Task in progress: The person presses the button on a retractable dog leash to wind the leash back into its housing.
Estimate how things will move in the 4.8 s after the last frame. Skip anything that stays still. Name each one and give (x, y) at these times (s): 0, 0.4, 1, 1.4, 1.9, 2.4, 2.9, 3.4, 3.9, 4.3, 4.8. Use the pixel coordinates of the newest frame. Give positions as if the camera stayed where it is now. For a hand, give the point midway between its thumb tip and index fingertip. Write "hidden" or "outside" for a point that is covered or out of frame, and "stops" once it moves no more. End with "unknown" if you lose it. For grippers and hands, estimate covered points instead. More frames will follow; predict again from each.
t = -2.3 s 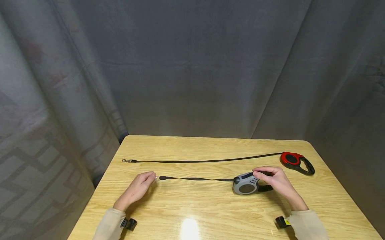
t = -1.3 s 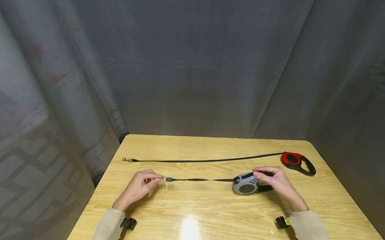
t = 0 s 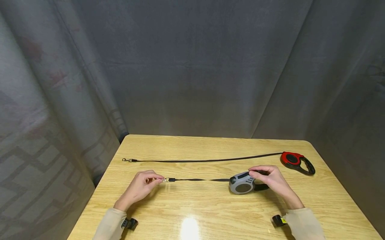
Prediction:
gray retractable dog leash: (242, 184) (242, 184) (240, 183) (239, 184) (238, 184) (237, 185) (238, 185) (237, 185) stops
right hand: (253, 173) (253, 173) (251, 173) (250, 173) (248, 173) (248, 174) (248, 174) (247, 174) stops

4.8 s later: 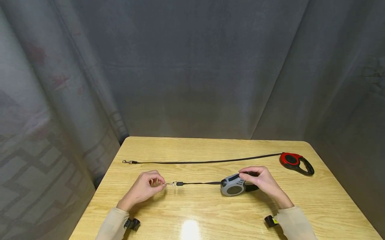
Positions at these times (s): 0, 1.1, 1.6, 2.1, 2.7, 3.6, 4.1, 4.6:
gray retractable dog leash: (233, 186) (232, 188) (229, 187) (227, 187) (224, 187) (222, 186) stops
left hand: (166, 188) (169, 188) (171, 188) (173, 189) (175, 188) (177, 188) (179, 187) (181, 187)
right hand: (243, 176) (241, 177) (238, 177) (236, 177) (233, 177) (231, 176) stops

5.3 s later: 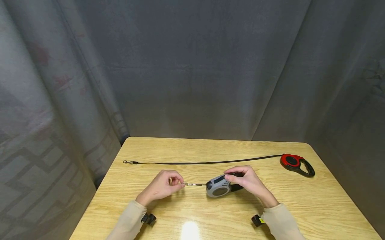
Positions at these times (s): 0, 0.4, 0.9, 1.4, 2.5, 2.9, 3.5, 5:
gray retractable dog leash: (220, 187) (219, 187) (218, 187) (219, 187) (214, 183) (210, 184) (207, 179) (205, 185)
left hand: (186, 188) (188, 189) (189, 189) (189, 189) (201, 180) (205, 180) (199, 175) (199, 188)
right hand: (228, 177) (227, 177) (227, 177) (227, 176) (226, 171) (223, 170) (226, 172) (223, 181)

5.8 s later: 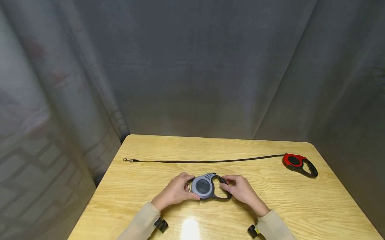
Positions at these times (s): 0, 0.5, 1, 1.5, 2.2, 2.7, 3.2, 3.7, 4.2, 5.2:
left hand: (199, 189) (198, 187) (188, 185) (176, 181) (163, 176) (157, 172) (147, 168) (132, 161) (130, 161) (131, 164)
right hand: (223, 185) (224, 183) (229, 181) (247, 178) (277, 176) (291, 175) (302, 171) (311, 168) (313, 163) (314, 160)

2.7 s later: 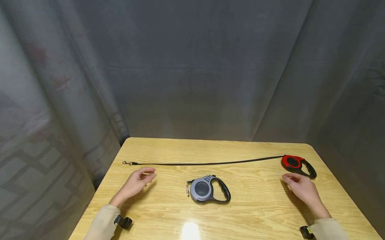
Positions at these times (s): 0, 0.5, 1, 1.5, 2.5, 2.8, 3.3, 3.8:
left hand: (156, 175) (146, 170) (131, 164) (129, 163) (131, 166) (129, 167) (128, 166) (124, 162)
right hand: (290, 176) (301, 172) (309, 169) (311, 164) stops

